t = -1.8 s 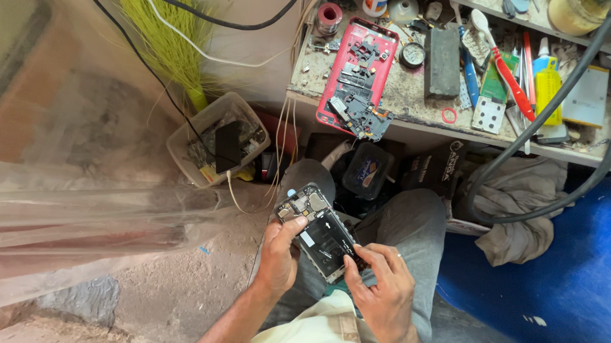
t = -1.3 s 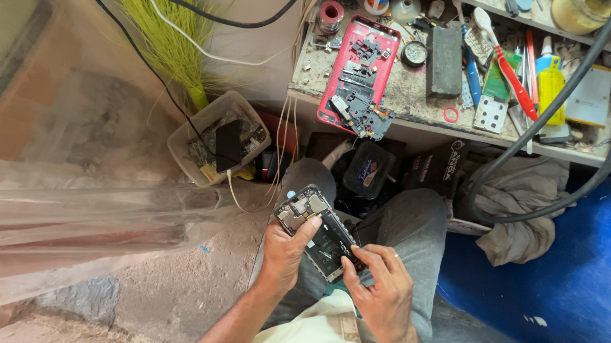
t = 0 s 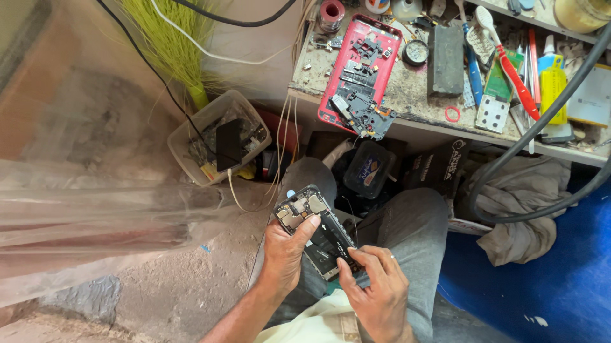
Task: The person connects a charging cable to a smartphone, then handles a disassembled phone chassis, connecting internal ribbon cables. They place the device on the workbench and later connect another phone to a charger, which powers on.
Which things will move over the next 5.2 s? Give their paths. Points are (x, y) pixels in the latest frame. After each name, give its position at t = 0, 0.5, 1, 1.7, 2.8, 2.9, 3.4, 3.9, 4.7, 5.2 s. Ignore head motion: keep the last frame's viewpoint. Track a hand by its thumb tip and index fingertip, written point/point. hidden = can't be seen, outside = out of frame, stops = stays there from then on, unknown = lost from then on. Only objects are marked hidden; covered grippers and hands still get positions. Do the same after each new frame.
disassembled phone chassis: (317, 232) (317, 232) (311, 236) (305, 224) (310, 227) (310, 227) (308, 224) (315, 234) (323, 240) (328, 240)
left hand: (315, 220)/(312, 207) (315, 219)/(312, 207) (311, 221)/(309, 207) (297, 211)/(294, 198) (304, 218)/(302, 205) (304, 218)/(302, 205) (299, 216)/(298, 205) (304, 233)/(300, 222) (310, 242)/(304, 229) (285, 239)/(303, 226)
right hand: (340, 262)/(353, 251) (339, 262)/(353, 250) (332, 270)/(347, 254) (345, 257)/(340, 251) (346, 256)/(344, 249) (348, 255)/(343, 249) (355, 251)/(348, 238) (355, 249)/(366, 236) (365, 249)/(376, 234) (374, 250)/(384, 229)

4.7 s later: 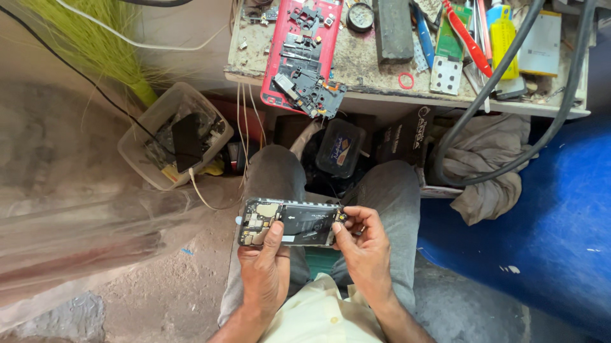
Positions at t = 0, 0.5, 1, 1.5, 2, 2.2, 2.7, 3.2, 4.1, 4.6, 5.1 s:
disassembled phone chassis: (291, 224) (296, 223) (320, 267) (319, 265) (317, 265) (317, 264) (317, 264) (317, 266) stops
left hand: (277, 228)/(269, 216) (250, 228)/(269, 213) (304, 238)/(303, 217) (311, 240)/(315, 236) (306, 240)/(308, 239) (306, 239)/(307, 238) (307, 238)/(307, 237) (315, 243)/(312, 224) (316, 237)/(316, 226) (315, 238)/(318, 230) (315, 238)/(317, 231)
right hand: (335, 227)/(344, 211) (343, 227)/(351, 205) (339, 237)/(335, 227) (337, 236)/(332, 228) (337, 233)/(330, 227) (336, 234)/(331, 225) (330, 235)/(331, 226) (329, 237)/(330, 228) (335, 241)/(334, 229) (335, 242)/(331, 229) (330, 244)/(329, 234)

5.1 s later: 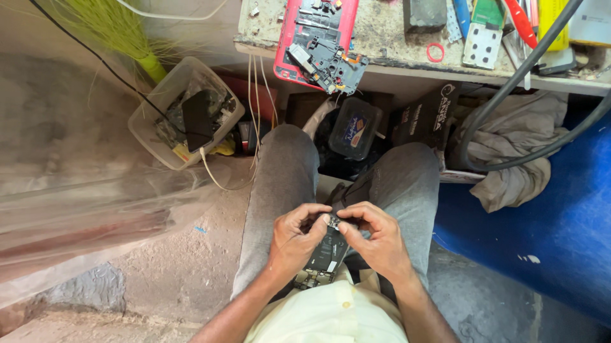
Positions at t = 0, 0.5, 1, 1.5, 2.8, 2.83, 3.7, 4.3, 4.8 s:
disassembled phone chassis: (326, 252) (326, 252) (329, 246) (327, 244) (305, 227) (303, 228) (300, 230) (298, 234) (295, 237)
black smartphone: (198, 121) (198, 121) (198, 121) (198, 121) (198, 121) (198, 121) (195, 101) (197, 128) (211, 132)
white charging cable: (214, 180) (214, 180) (214, 180) (214, 180) (214, 180) (214, 180) (215, 179) (216, 215) (222, 201)
left hand: (327, 218)/(329, 211) (328, 222)/(331, 214) (332, 225)/(335, 222) (340, 216)/(337, 211) (234, 181)/(220, 162) (224, 176)/(210, 159) (216, 104)/(190, 109) (208, 123)/(194, 95) (216, 126)/(207, 104)
right hand: (342, 226)/(341, 215) (340, 227)/(337, 215) (345, 222)/(341, 213) (352, 219)/(345, 210) (339, 204)/(333, 197) (338, 204)/(332, 197) (333, 206)/(326, 202) (332, 209)/(327, 204) (327, 213)/(321, 209)

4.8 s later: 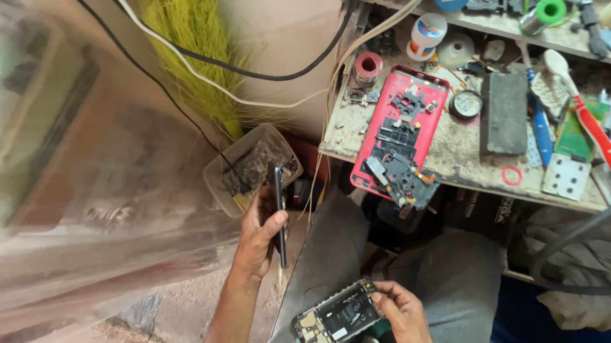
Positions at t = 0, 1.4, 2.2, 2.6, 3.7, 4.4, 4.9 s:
disassembled phone chassis: (340, 315) (342, 312) (343, 315) (341, 316) (339, 311) (475, 281) (570, 138)
black smartphone: (279, 216) (269, 185) (270, 185) (269, 185) (266, 203) (252, 223) (261, 227)
white charging cable: (281, 288) (291, 234) (292, 236) (290, 238) (283, 275) (313, 231) (313, 235)
left hand: (285, 215)/(277, 186) (293, 189)/(245, 168) (295, 190)/(245, 169) (295, 191)/(246, 169) (290, 204)/(242, 181) (280, 228)/(234, 201) (288, 232)/(237, 205)
right hand: (376, 295)/(369, 288) (369, 304)/(364, 299) (370, 305)/(364, 302) (368, 307)/(362, 302) (371, 296)/(365, 291) (546, 300)/(535, 271) outside

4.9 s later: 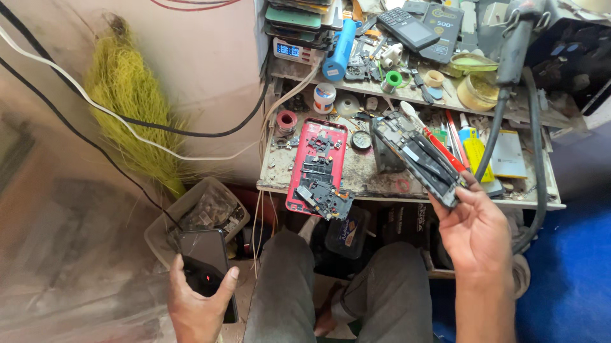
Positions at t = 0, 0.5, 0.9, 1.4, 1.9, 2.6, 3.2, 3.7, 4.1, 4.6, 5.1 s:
disassembled phone chassis: (420, 157) (398, 142) (398, 134) stops
black smartphone: (207, 272) (206, 275) (218, 269) (223, 268) (229, 275) (270, 295) (275, 306) (277, 311) (280, 315) (283, 316) (292, 295)
white charging cable: (256, 267) (249, 272) (246, 290) (245, 244) outside outside outside (240, 315) (239, 319) (239, 320) (248, 286)
left hand: (234, 271)/(181, 254) (233, 274)/(180, 256) (241, 268)/(191, 251) (242, 268)/(205, 245) (212, 265)/(247, 255) (287, 299)/(258, 259) (274, 299)/(294, 293) (276, 301)/(299, 300) (281, 303)/(304, 307) (285, 305)/(305, 314) (302, 317)/(280, 266)
right hand: (465, 190)/(462, 171) (439, 162)/(443, 146) (420, 159)/(441, 128) (407, 172)/(447, 132) (429, 190)/(458, 166) (291, 282)/(283, 271) (292, 283)/(296, 254) (297, 289)/(305, 263) (300, 294)/(311, 268) (306, 295)/(317, 272) (319, 305)/(314, 262)

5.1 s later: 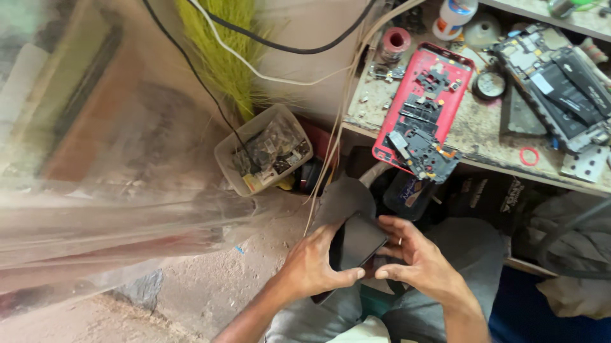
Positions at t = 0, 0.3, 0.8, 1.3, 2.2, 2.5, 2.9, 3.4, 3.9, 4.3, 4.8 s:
black smartphone: (351, 250) (359, 241) (372, 241) (385, 244) (392, 241) stops
white charging cable: (307, 229) (288, 267) (308, 303) (296, 289) stops
left hand: (358, 274)/(343, 217) (368, 268)/(338, 206) (290, 158)/(277, 138) (262, 129)/(262, 130) (279, 143)/(282, 130) (308, 136)/(279, 113) (271, 129)/(262, 119) (256, 130)/(239, 117) (259, 130)/(258, 113) (278, 138)/(284, 129) (296, 136)/(280, 113)
right hand: (379, 268)/(381, 222) (374, 250)/(366, 250) (389, 230)/(389, 235) (406, 233)/(413, 241) (412, 230)/(419, 235) stops

